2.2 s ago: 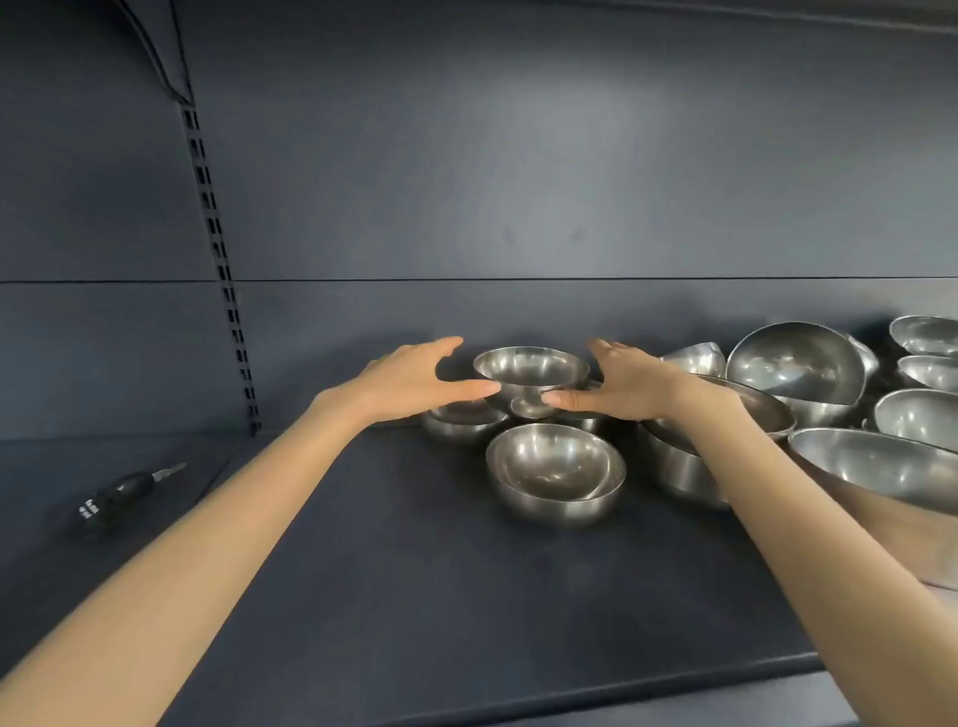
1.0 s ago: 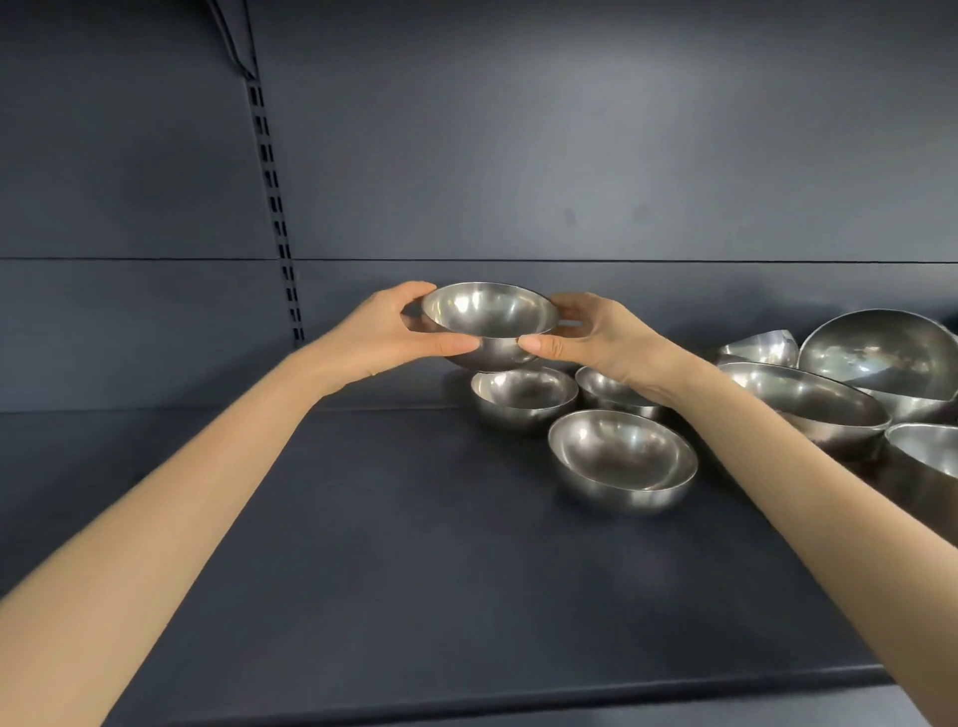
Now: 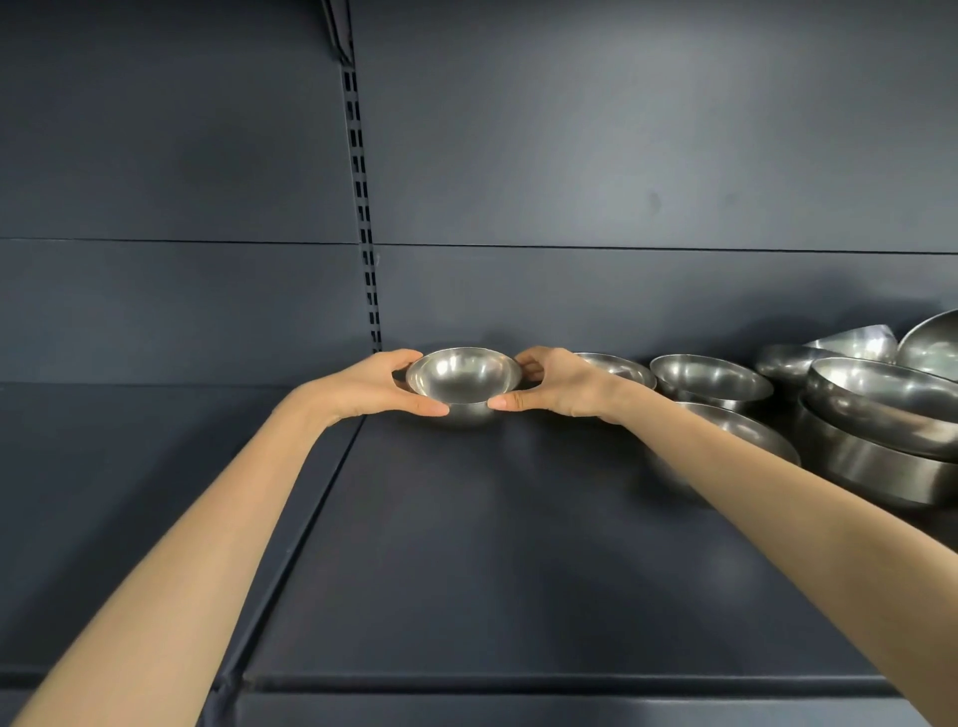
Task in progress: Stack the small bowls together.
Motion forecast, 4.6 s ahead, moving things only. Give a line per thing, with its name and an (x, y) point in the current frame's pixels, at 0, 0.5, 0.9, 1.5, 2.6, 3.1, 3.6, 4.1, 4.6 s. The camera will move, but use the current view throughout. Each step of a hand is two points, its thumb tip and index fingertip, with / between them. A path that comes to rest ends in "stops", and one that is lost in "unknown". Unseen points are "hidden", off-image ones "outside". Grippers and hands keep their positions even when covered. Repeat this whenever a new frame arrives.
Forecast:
small steel bowl: (464, 382) (459, 394) (468, 398) (497, 422) stops
small steel bowl: (618, 372) (618, 372) (618, 372) (618, 372) (643, 364) (572, 355) (545, 400) (518, 403) (577, 421)
small steel bowl: (733, 441) (733, 441) (733, 441) (733, 441) (733, 441) (733, 441) (733, 441) (708, 482) (645, 429)
left hand: (446, 417)/(445, 378) (450, 427)/(445, 389) (463, 423)/(437, 395) (556, 390)/(560, 354) (594, 385)/(588, 379) (492, 362)/(492, 358) (459, 398)/(459, 399) (431, 366)/(431, 379) (438, 371)/(440, 393)
right hand: (488, 407)/(502, 380) (487, 412)/(499, 384) (538, 388)/(538, 353) (637, 393)/(631, 379) (655, 379)/(644, 363) (641, 411)/(627, 385) (626, 410)/(649, 425) (623, 447)/(645, 452) (611, 440)/(612, 445)

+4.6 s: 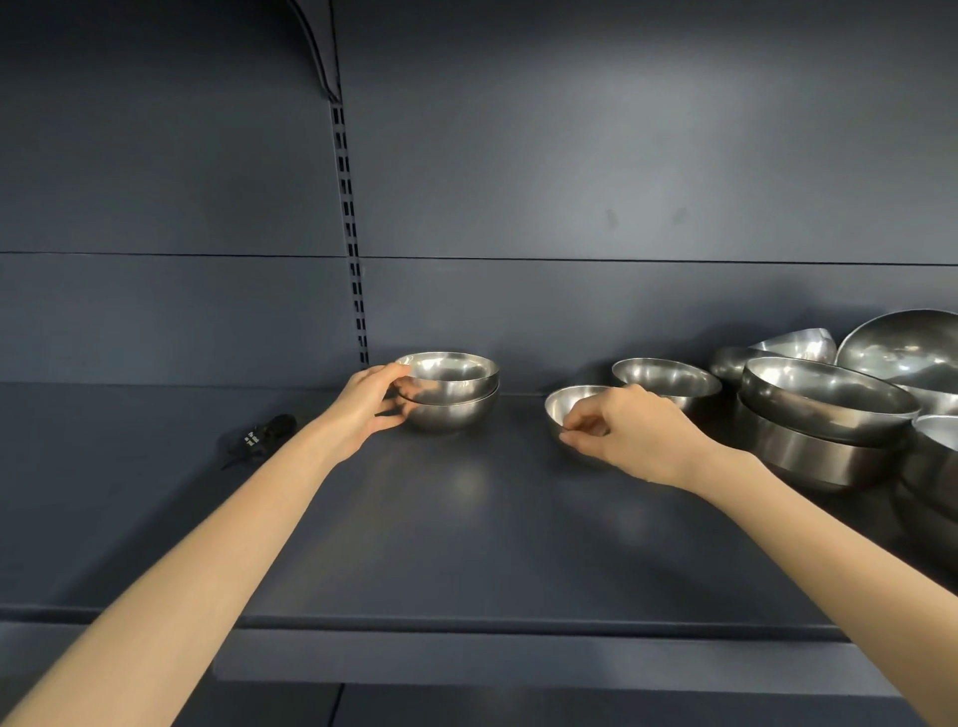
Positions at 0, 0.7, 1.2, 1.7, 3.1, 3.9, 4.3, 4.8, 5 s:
small steel bowl: (587, 417) (588, 417) (594, 417) (591, 368) (455, 355) (494, 350) (486, 340) (481, 338) (491, 351)
left hand: (412, 368)/(411, 387) (531, 408)/(517, 376) (583, 447)/(550, 433) (576, 387)/(554, 371) (448, 375)/(423, 345) (485, 374)/(475, 344) (481, 366)/(467, 335) (478, 362)/(461, 337) (470, 364)/(465, 355)
right hand: (560, 428)/(564, 434) (582, 446)/(591, 386) (609, 443)/(612, 424) (607, 397)/(612, 359) (472, 373)/(492, 351) (496, 364)/(517, 346) (496, 355)/(514, 343) (503, 348)/(524, 346) (579, 387)/(588, 355)

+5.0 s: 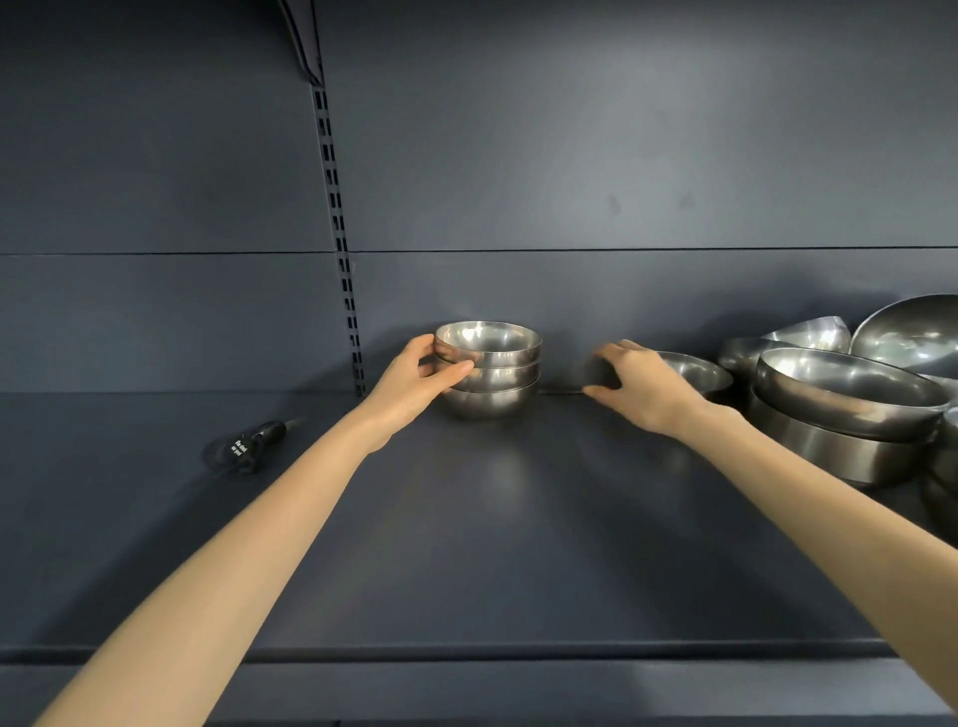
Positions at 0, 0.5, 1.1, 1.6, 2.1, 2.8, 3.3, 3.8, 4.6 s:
small steel bowl: (696, 378) (657, 381) (623, 358) (584, 339) (554, 306) (485, 323) stops
left hand: (469, 363)/(464, 354) (494, 356)/(484, 326) (586, 385)/(547, 334) (577, 354)/(529, 305) (533, 319)/(508, 311) (477, 333)/(433, 298) (483, 348)/(453, 318) (471, 341)/(465, 335) (778, 399)/(727, 337)
right hand: (584, 384)/(592, 350) (667, 392)/(663, 390) (658, 372)/(649, 372) (624, 349)/(613, 340) (571, 302)/(594, 276) (501, 330)/(514, 310) (495, 349)/(509, 328) (522, 358)/(567, 327) (849, 387)/(890, 364)

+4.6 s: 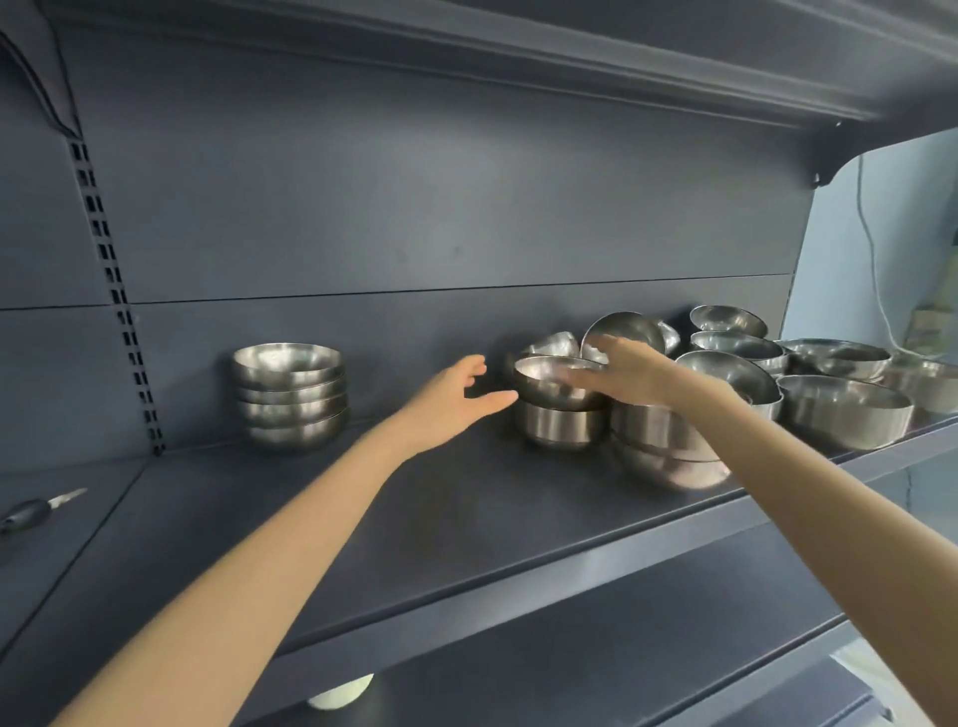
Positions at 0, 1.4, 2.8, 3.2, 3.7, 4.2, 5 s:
small steel bowl: (557, 381) (562, 378) (414, 401) (412, 406) (422, 403) (421, 403) (305, 331)
left hand: (513, 390)/(484, 351) (579, 384)/(524, 351) (412, 432)/(407, 412) (423, 423)/(407, 409) (430, 418)/(415, 407) (418, 405)/(401, 409) (289, 334)/(273, 321)
right hand: (557, 376)/(584, 358) (579, 394)/(583, 353) (420, 419)/(440, 394) (414, 414)/(439, 385) (425, 404)/(451, 386) (429, 412)/(444, 391) (315, 339)/(339, 326)

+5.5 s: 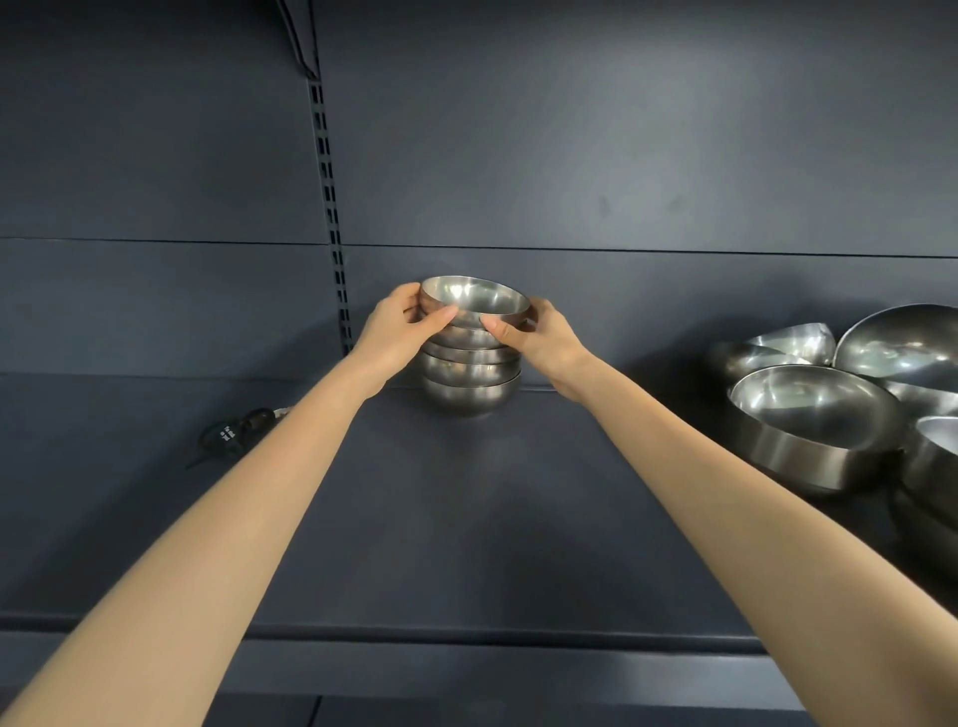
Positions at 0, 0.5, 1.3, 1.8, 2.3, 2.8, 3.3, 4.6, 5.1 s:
small steel bowl: (816, 406) (816, 406) (816, 406) (808, 404) (829, 369) (781, 282) (607, 259) (473, 284) (472, 284)
left hand: (454, 310)/(446, 297) (474, 279)/(432, 248) (737, 401)/(743, 400) (741, 394)/(752, 386) (789, 349)/(784, 336) (765, 308)/(729, 260) (589, 274)/(574, 241) (458, 299)/(443, 269) (457, 308)/(441, 276)
right hand: (480, 317)/(506, 305) (548, 319)/(584, 292) (883, 378)/(877, 393) (889, 396)/(909, 403) (915, 353)/(887, 365) (857, 223)/(820, 277) (640, 275)/(634, 260) (496, 299)/(515, 276) (495, 298)/(519, 271)

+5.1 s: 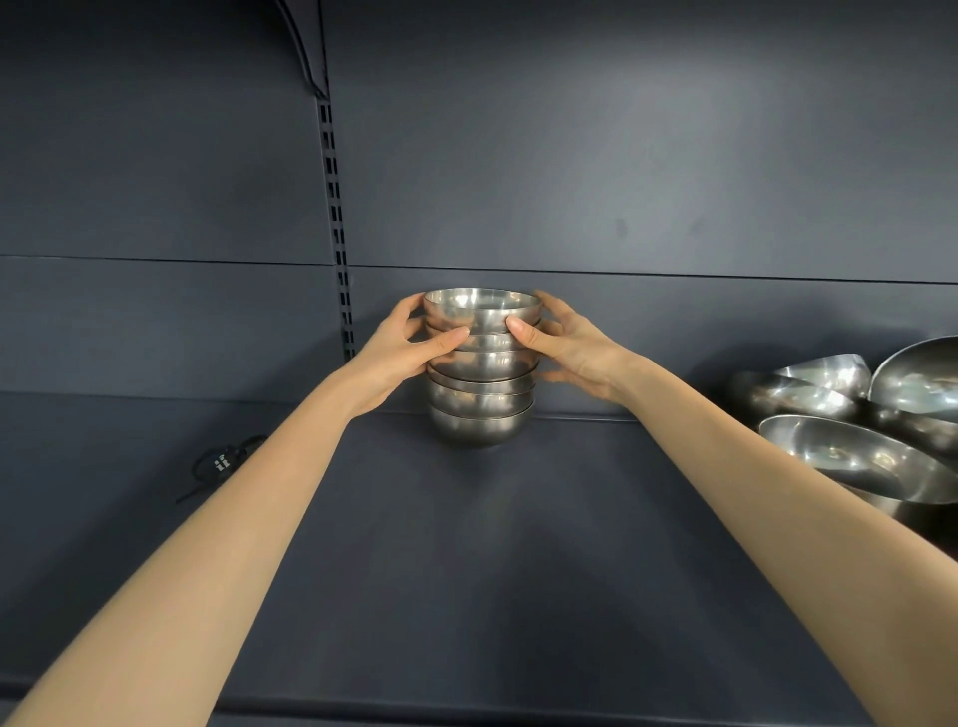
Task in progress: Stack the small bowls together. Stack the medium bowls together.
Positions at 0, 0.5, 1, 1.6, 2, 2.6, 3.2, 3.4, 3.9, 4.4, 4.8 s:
pair of nested medium steel bowls: outside outside outside outside outside outside outside outside outside outside (808, 561)
left hand: (467, 335)/(450, 301) (472, 318)/(422, 288) (535, 371)/(498, 304) (806, 503)/(679, 359) outside/(848, 397) outside outside outside outside outside outside/(818, 502)
right hand: (506, 324)/(532, 295) (520, 343)/(537, 321) (624, 426)/(664, 353) outside outside outside outside outside outside outside outside/(932, 528)

